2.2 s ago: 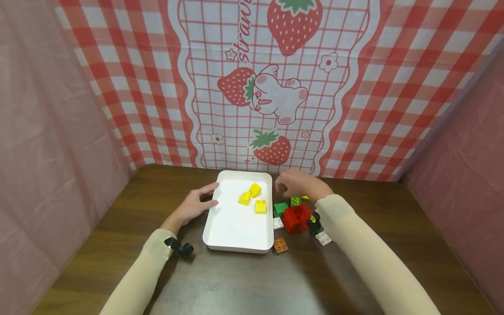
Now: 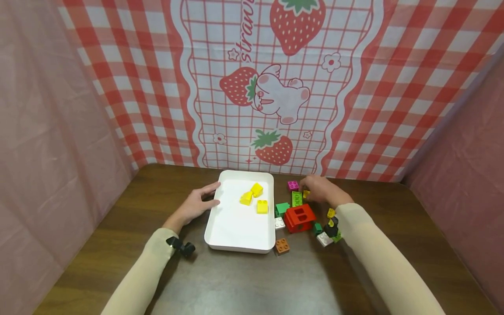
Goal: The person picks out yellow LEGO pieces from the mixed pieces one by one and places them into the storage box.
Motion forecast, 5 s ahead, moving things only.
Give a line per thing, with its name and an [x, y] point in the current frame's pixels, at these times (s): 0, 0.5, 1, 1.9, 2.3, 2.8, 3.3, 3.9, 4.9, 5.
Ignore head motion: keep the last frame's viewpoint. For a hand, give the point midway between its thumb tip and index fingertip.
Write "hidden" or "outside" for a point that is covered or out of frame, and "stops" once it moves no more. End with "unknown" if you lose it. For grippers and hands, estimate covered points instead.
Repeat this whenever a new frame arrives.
flat yellow LEGO piece: [307, 194] [307, 195] [308, 195] [308, 195] [309, 193] [311, 187] [314, 182] [314, 184] [303, 184] [300, 183]
right hand: [306, 197] [306, 197] [307, 199] [308, 199] [310, 198] [313, 192] [314, 188] [314, 189] [301, 189] [299, 189]

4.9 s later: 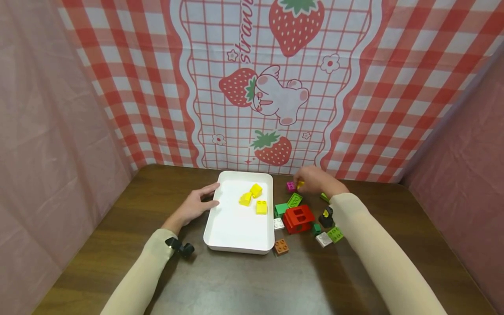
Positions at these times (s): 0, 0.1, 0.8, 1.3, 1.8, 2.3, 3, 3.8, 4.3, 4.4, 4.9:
flat yellow LEGO piece: [302, 185] [299, 184] [286, 184] [277, 188] [270, 189] [259, 191] [248, 196] [245, 202] [247, 205] stops
right hand: [301, 190] [298, 190] [287, 190] [279, 195] [271, 196] [261, 199] [250, 204] [249, 209] [251, 212] stops

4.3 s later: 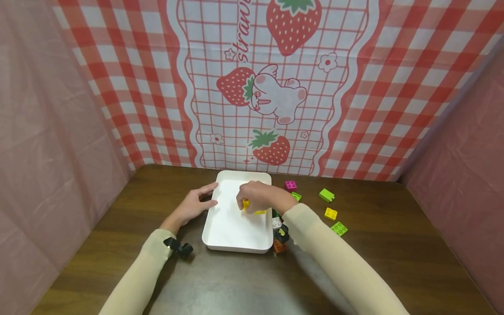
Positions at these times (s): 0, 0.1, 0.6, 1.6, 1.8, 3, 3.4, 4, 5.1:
right hand: [249, 212] [249, 212] [248, 215] [247, 216] [247, 216] [246, 215] [247, 211] [250, 210] [264, 211]

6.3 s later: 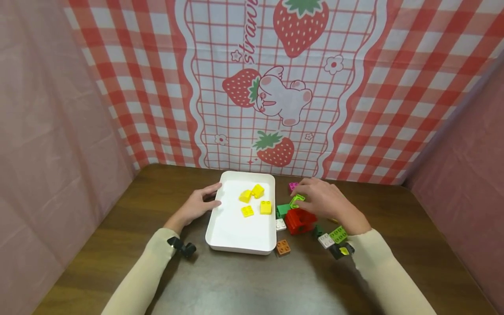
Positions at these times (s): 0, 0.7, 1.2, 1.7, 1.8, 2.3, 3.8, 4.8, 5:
flat yellow LEGO piece: [335, 217] [335, 217] [335, 217] [335, 217] [335, 217] [333, 216] [332, 215] [332, 211] [332, 206]
right hand: [298, 202] [324, 198] [327, 206] [327, 211] [328, 211] [329, 217] [330, 219] [330, 216] [329, 210]

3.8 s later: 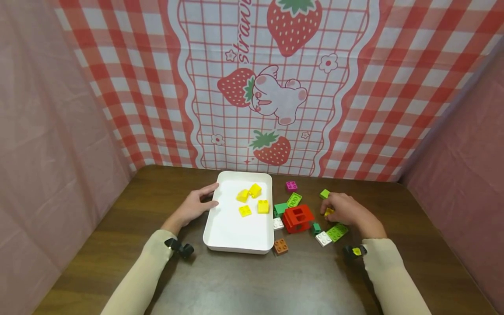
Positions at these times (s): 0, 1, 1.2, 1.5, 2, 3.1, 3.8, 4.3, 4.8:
flat yellow LEGO piece: [329, 213] [328, 209] [329, 205] [328, 198] [327, 194] [323, 183] [316, 188] [305, 188] [293, 191]
right hand: [327, 218] [327, 214] [326, 209] [325, 200] [323, 195] [320, 187] [313, 192] [301, 195] [290, 198]

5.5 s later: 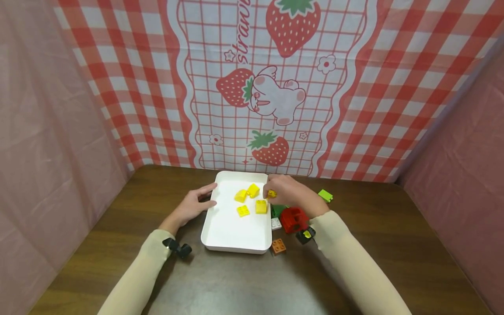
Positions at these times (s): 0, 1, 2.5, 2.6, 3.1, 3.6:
flat yellow LEGO piece: [272, 194] [257, 207] [251, 221] [251, 221] [251, 220] hidden
right hand: [271, 202] [258, 216] [254, 229] stops

